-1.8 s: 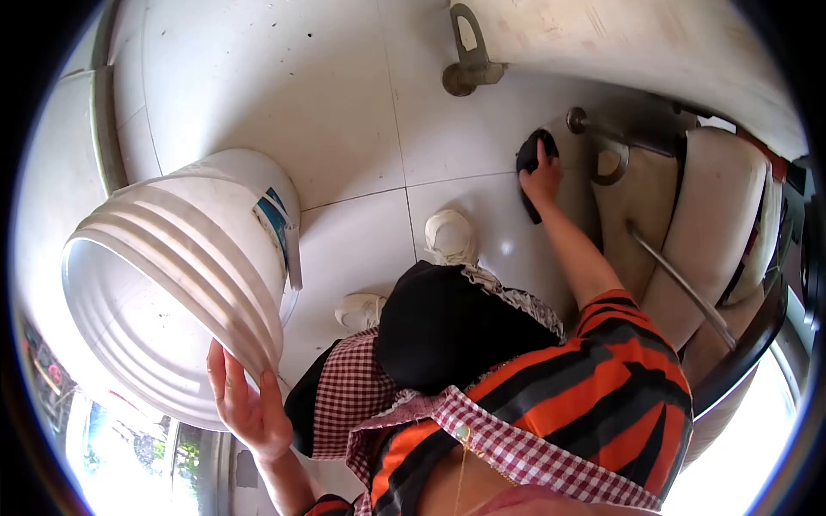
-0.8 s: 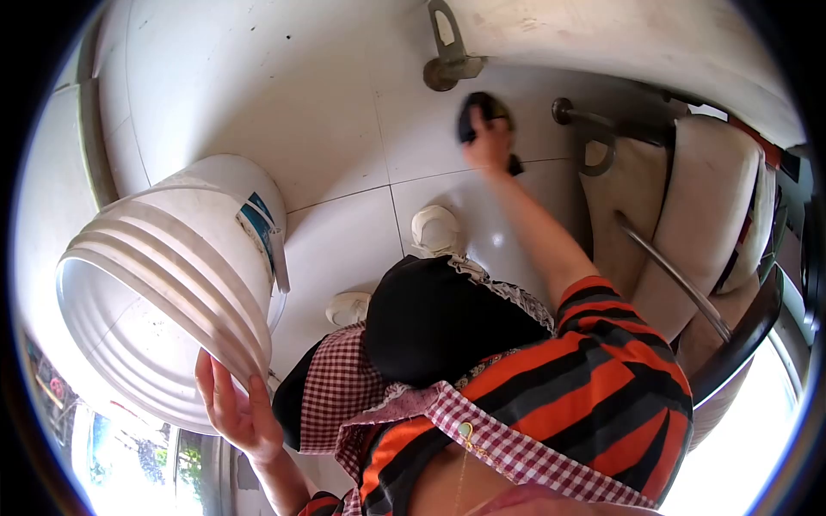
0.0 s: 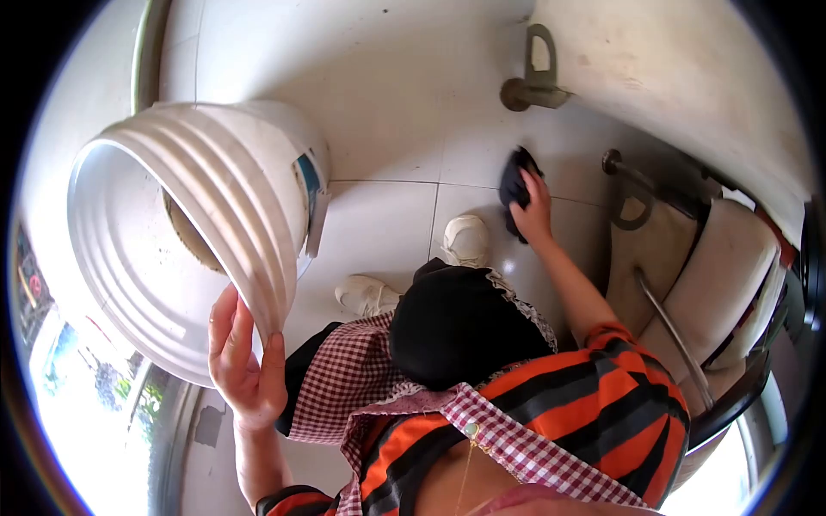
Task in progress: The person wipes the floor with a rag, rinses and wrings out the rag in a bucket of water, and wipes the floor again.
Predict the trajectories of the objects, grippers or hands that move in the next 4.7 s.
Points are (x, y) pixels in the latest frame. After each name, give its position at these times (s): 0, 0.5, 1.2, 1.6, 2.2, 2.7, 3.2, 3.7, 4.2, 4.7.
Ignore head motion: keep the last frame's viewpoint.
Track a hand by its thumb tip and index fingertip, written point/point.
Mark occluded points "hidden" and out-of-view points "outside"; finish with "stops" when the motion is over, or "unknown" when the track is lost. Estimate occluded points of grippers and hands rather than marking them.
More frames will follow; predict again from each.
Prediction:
dark gray and yellow rag: (516, 188) (386, 63) (361, 14) outside (482, 21) outside outside outside outside outside
left hand: (267, 337)/(245, 295) (269, 339)/(252, 292) (270, 343)/(254, 301) (267, 361)/(243, 317) (267, 361)/(237, 317) (245, 328)/(205, 275) (250, 294)/(235, 268) (227, 322)/(198, 298) (194, 379)/(213, 372) (198, 373)/(222, 375)
right hand: (512, 204)/(524, 172) (373, 48)/(407, 22) (356, 48)/(327, 36) (332, 11)/(307, 7) (484, 25)/outside outside outside outside outside outside

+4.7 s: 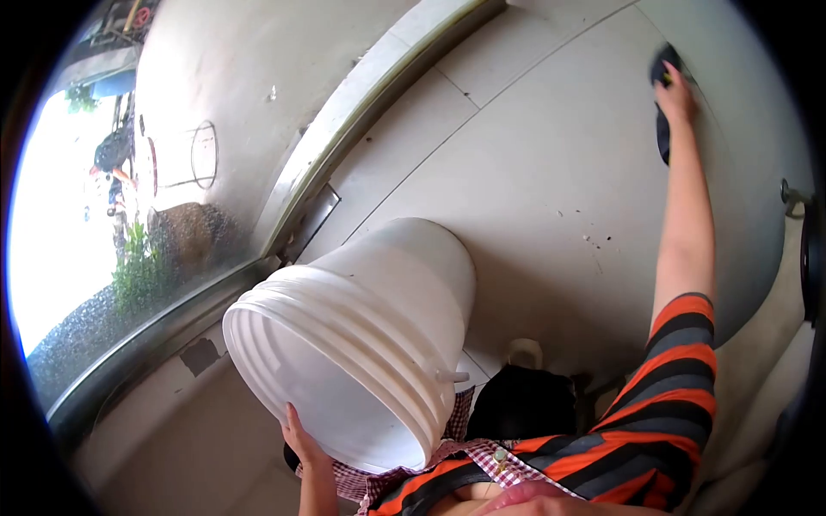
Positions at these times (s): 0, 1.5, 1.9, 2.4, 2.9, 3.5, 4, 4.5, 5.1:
dark gray and yellow rag: (663, 93) (399, 154) (390, 174) (445, 127) (463, 155) (618, 145) (648, 238) (590, 233) (578, 262)
right hand: (658, 81)/(665, 63) (409, 153)/(399, 163) (414, 208)/(394, 219) (454, 140)/(424, 141) (462, 175)/(433, 175) (625, 154)/(607, 121) (651, 247)/(655, 207) (586, 235)/(592, 210) (591, 253)/(607, 236)

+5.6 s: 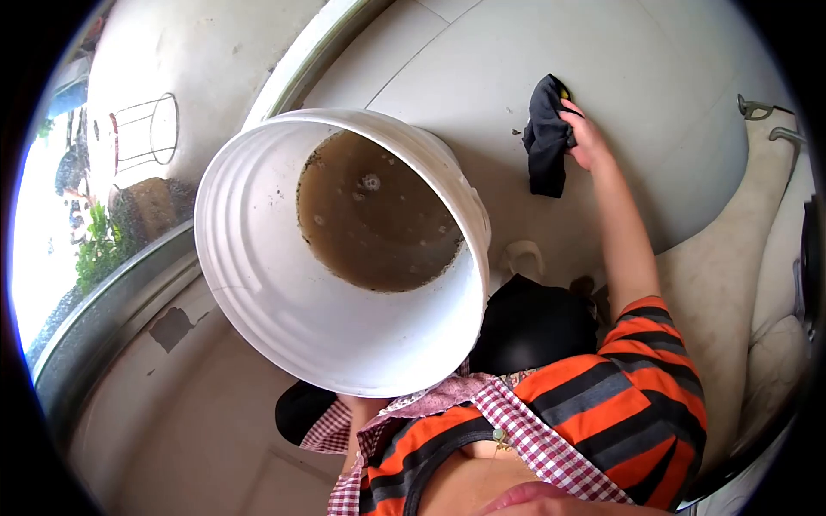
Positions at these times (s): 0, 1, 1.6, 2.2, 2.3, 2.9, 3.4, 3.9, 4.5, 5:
dark gray and yellow rag: (547, 134) (601, 214) (547, 179) (546, 126) (549, 126) (539, 133) (539, 148) (533, 130) (688, 184) (345, 284)
left hand: (328, 347)/(339, 328) (579, 245)/(558, 206) (511, 237)/(498, 218) (517, 255)/(510, 234) (522, 259)/(516, 237) (533, 257)/(527, 237) (525, 261)/(518, 245) (505, 268)/(501, 252) (532, 375)/(548, 348) (262, 344)/(241, 328)
right hand: (563, 112)/(557, 103) (671, 219)/(647, 202) (565, 171)/(595, 155) (507, 129)/(503, 74) (514, 146)/(500, 83) (492, 147)/(488, 128) (517, 176)/(491, 147) (554, 96)/(565, 87) unknown

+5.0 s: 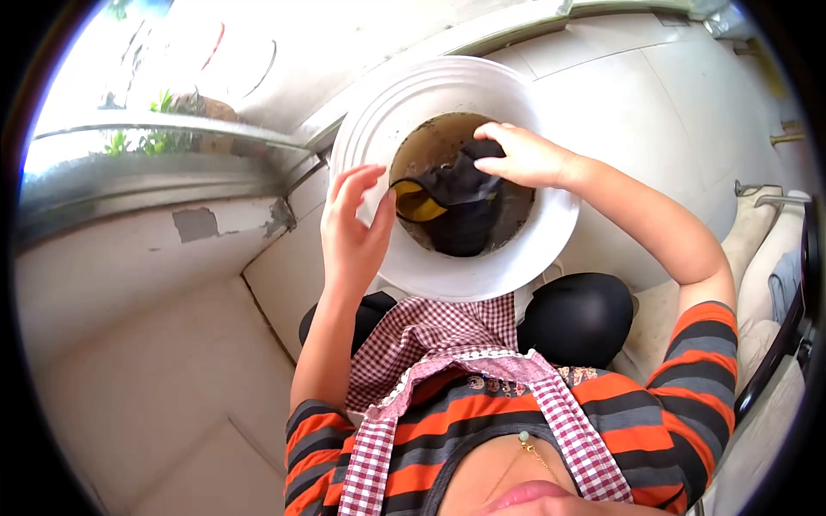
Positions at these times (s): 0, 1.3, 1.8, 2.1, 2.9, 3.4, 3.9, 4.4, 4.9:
dark gray and yellow rag: (454, 200) (495, 205) (489, 195) (479, 143) (448, 178) (473, 144) (523, 91) (486, 142) (463, 175)
left hand: (389, 196)/(382, 171) (395, 176)/(393, 152) (401, 182)/(406, 169) (429, 209)/(453, 155) (451, 190)/(446, 189) (447, 167)/(431, 175) (481, 172)/(468, 156) (451, 176)/(452, 147) (456, 208)/(464, 176)
right hand: (481, 163)/(478, 134) (506, 222)/(491, 215) (466, 217)/(467, 215) (486, 210)/(484, 207) (523, 260)/(512, 226) (505, 232)/(499, 189) (536, 132)/(527, 137) (588, 109)/(587, 103) (492, 212)/(486, 173)

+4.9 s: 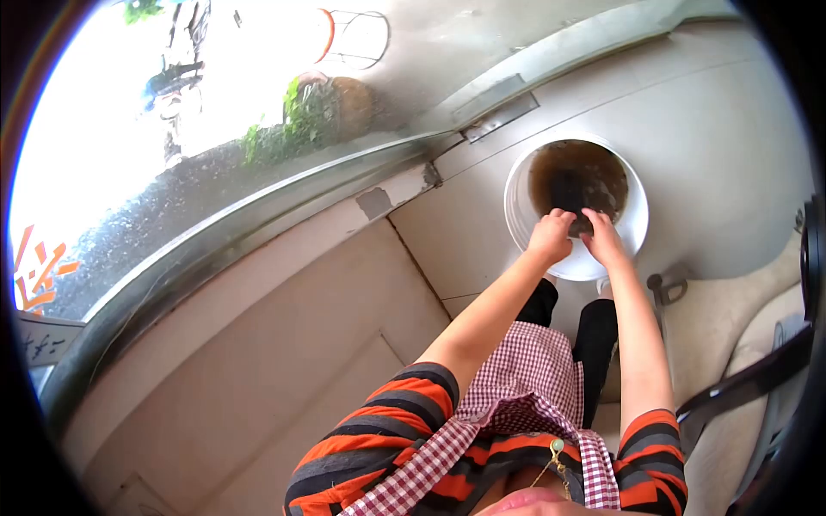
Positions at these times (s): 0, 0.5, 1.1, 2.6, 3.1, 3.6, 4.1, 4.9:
dark gray and yellow rag: (572, 213) (567, 204) (568, 208) (584, 177) (575, 208) (578, 180) (590, 195) (585, 236)
left hand: (566, 239)/(572, 218) (566, 219)/(563, 207) (555, 192)/(568, 198) (558, 189)/(560, 181) (569, 234)/(567, 226) (555, 197)/(554, 186) (557, 186)/(551, 201) (560, 229)/(587, 221)
right hand: (585, 232)/(585, 209) (583, 230)/(587, 208) (559, 231)/(566, 230) (601, 198)/(602, 190) (580, 220)/(578, 186) (590, 197)/(593, 188) (594, 220)/(593, 207) (619, 207)/(604, 190)

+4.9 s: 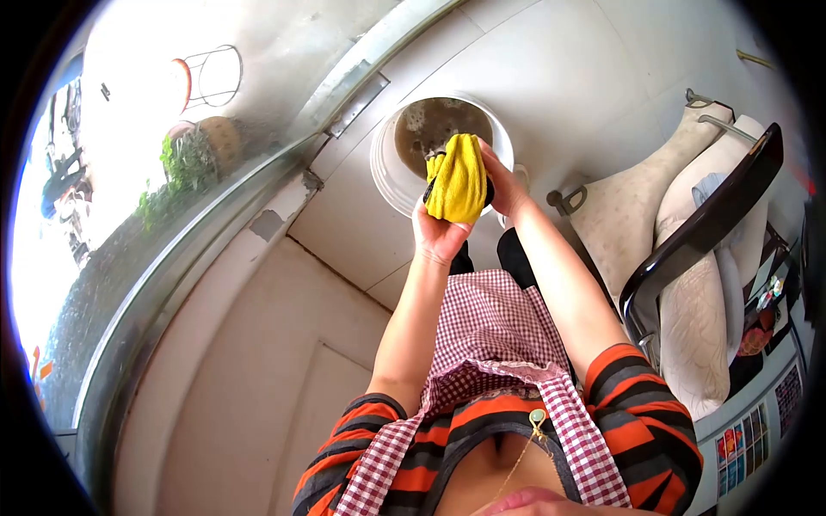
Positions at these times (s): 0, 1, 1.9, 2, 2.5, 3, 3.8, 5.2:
dark gray and yellow rag: (457, 178) (449, 187) (458, 186) (458, 190) (434, 229) (450, 245) (445, 208) (552, 444)
left hand: (431, 180)/(453, 165) (446, 188)/(455, 192) (474, 219)/(445, 189) (470, 218)/(445, 188) (432, 230)/(392, 204) (487, 286)/(495, 282) (488, 245)/(491, 244) (534, 457)/(532, 418)
right hand: (479, 142)/(462, 134) (454, 157)/(446, 144) (444, 166)/(445, 158) (446, 172)/(445, 166) (469, 173)/(462, 196) (409, 209)/(436, 225) (412, 176)/(424, 196) (554, 478)/(578, 433)

